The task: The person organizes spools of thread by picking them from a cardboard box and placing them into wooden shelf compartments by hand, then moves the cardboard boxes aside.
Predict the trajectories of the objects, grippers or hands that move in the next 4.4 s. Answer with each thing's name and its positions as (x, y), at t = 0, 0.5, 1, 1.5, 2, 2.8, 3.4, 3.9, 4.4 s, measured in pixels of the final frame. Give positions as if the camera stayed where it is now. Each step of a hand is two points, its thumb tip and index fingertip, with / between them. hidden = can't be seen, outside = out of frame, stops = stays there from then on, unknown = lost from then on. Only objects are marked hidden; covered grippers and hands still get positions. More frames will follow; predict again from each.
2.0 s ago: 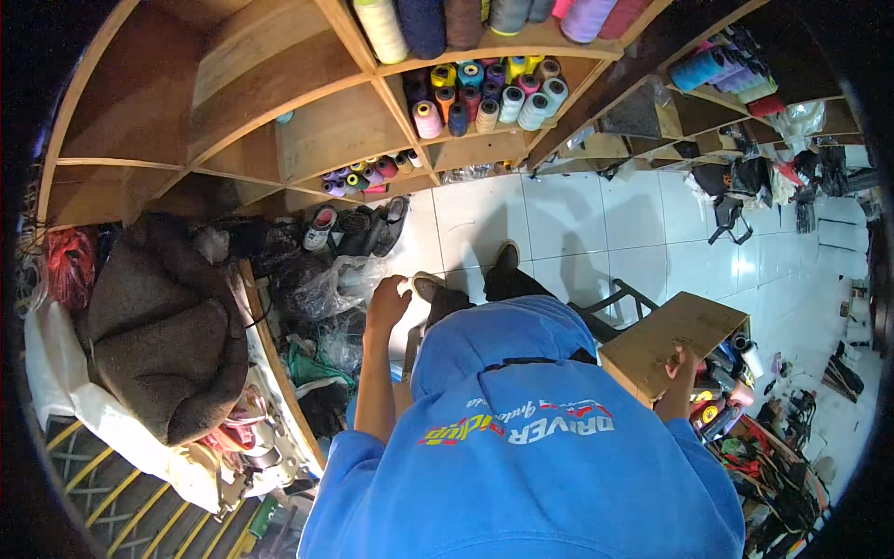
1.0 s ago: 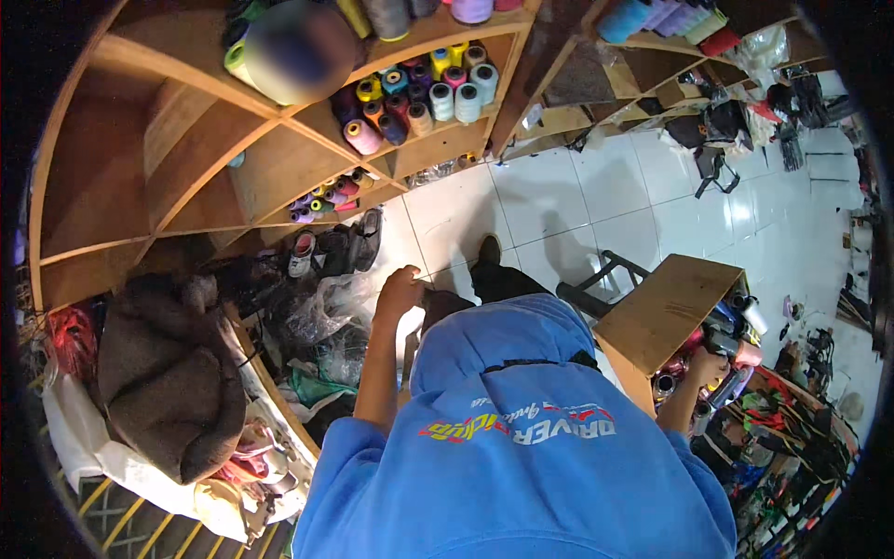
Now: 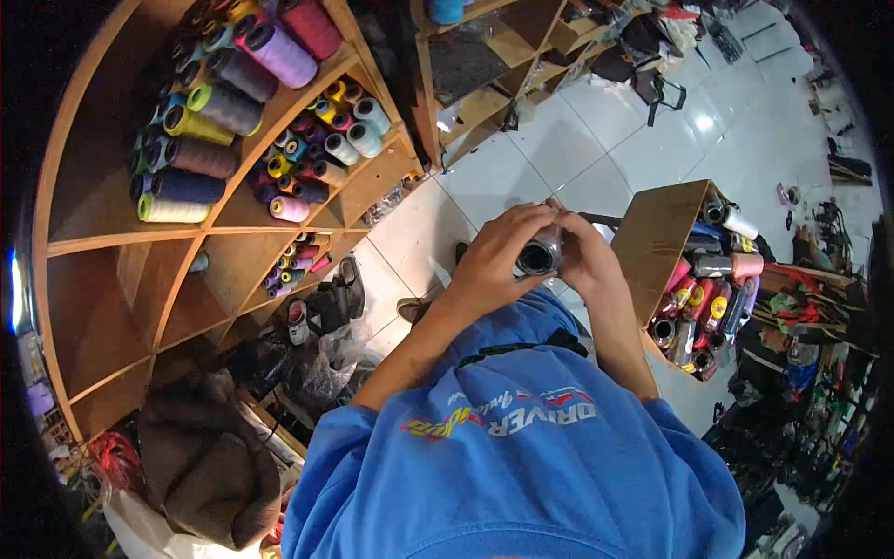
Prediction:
dark brown thread spool with yellow label: (539, 253) (544, 244) (516, 236) (496, 220) (407, 233) (320, 282) (120, 280) (134, 152) (141, 132)
dark gray thread spool with white label: (684, 340) (684, 340) (680, 349) (706, 277) (578, 194) (428, 211) (311, 288) (267, 348) (343, 344)
left hand: (545, 270)/(548, 211) (529, 268)/(535, 212) (511, 259)/(506, 221) (488, 243)/(488, 208) (404, 240)/(413, 209) (329, 282)/(333, 240) (137, 257)/(128, 247) (148, 135)/(136, 128) (152, 120)/(140, 122)
right hand: (560, 208)/(548, 195) (561, 242)/(578, 199) (679, 329)/(694, 323) (718, 281)/(708, 260) (626, 155)/(554, 129) (452, 155)/(432, 162) (352, 204)/(343, 203) (330, 266)/(332, 246) (406, 279)/(406, 267)

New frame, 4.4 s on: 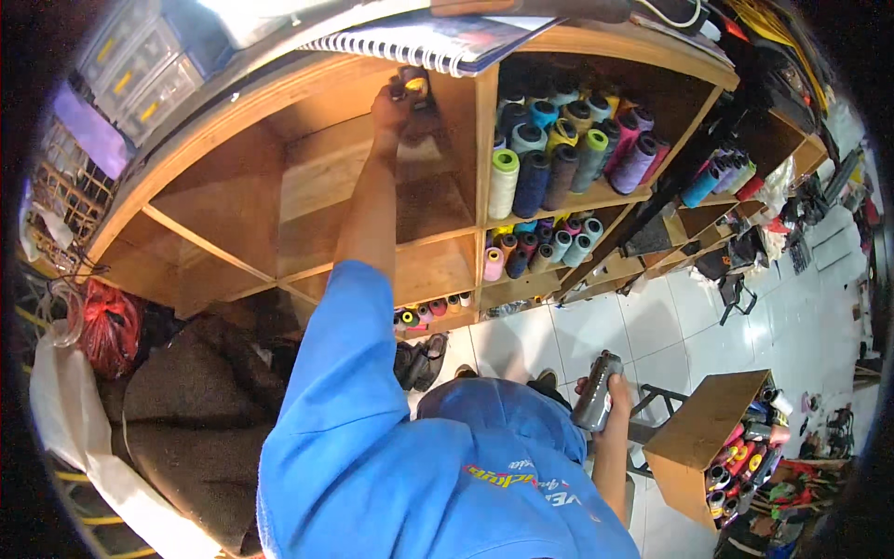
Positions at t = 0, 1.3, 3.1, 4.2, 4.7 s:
dark gray thread spool with white label: (598, 391) (446, 240) (375, 111) hidden hidden
navy thread spool with yellow label: hidden hidden hidden (756, 465) (767, 408)
left hand: (418, 87)/(401, 77) (463, 265)/(435, 225) (356, 122)/(350, 110) (719, 372)/(724, 370) (739, 393)/(736, 388)
right hand: (615, 368)/(599, 361) (510, 238)/(503, 204) (616, 353)/(615, 339) (744, 473)/(755, 477) (745, 425)/(748, 421)

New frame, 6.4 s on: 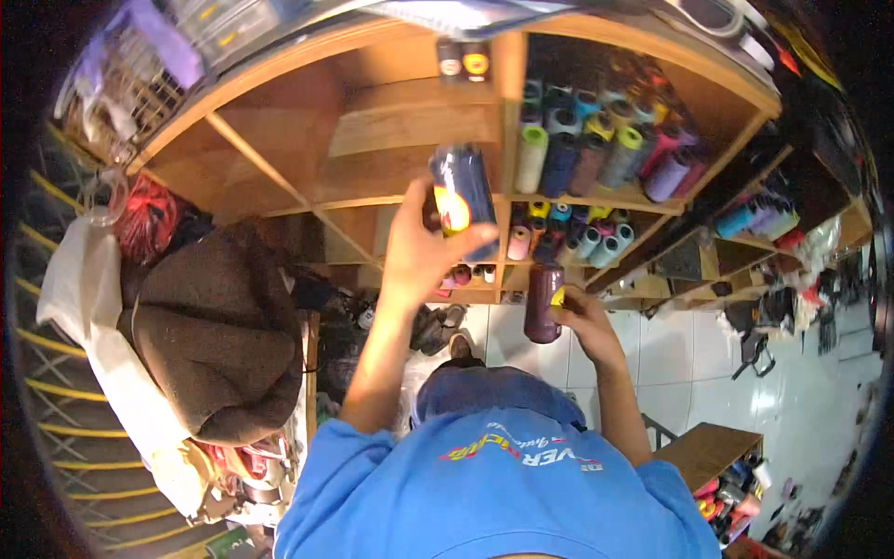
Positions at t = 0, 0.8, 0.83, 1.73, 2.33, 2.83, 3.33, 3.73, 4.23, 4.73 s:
navy thread spool with yellow label: (464, 201) (424, 68) (426, 67) (429, 71) (429, 71) (429, 71) (429, 71) (429, 71) (429, 71) hidden
maroon thread spool with yellow label: (545, 302) (540, 314) (542, 315) (496, 256) (389, 108) (400, 75) (401, 78) (403, 78) (400, 72) hidden
left hand: (494, 228)/(456, 180) (443, 74)/(406, 55) (444, 76)/(410, 56) (428, 114)/(418, 105) (408, 114)/(376, 95) (423, 66)/(384, 58) (417, 85)/(393, 85) (418, 82)/(381, 72) (391, 106)/(376, 97) (679, 396)/(690, 389)
right hand: (550, 309)/(546, 291) (541, 322)/(548, 310) (544, 323)/(549, 312) (491, 268)/(510, 249) (409, 194)/(435, 148) (493, 259)/(512, 219) (497, 260)/(513, 225) (510, 271)/(527, 238) (542, 303)/(547, 281) (714, 438)/(724, 431)

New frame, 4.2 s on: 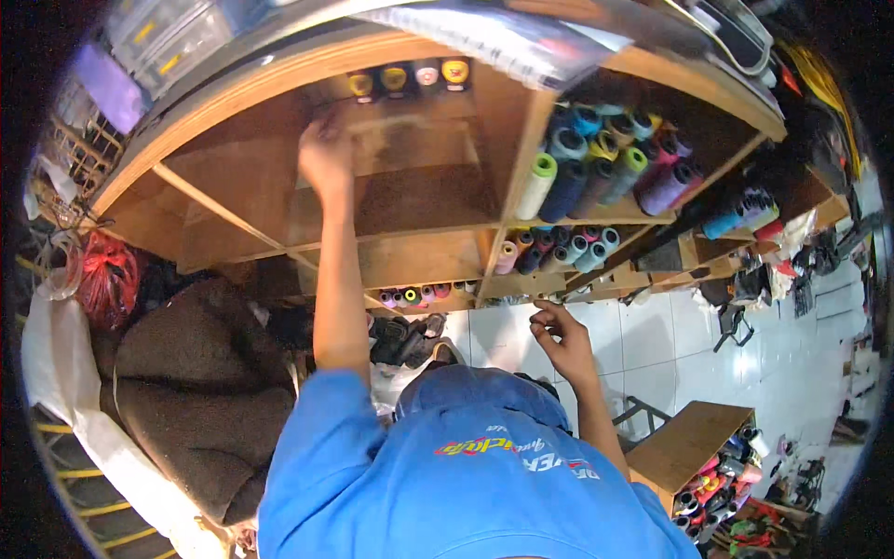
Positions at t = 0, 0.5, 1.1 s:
left hand: (354, 126)/(336, 117) (677, 390)/(687, 383) (697, 426)/(707, 423)
right hand: (538, 324)/(541, 300) (711, 419)/(719, 410) (700, 516)/(717, 511)

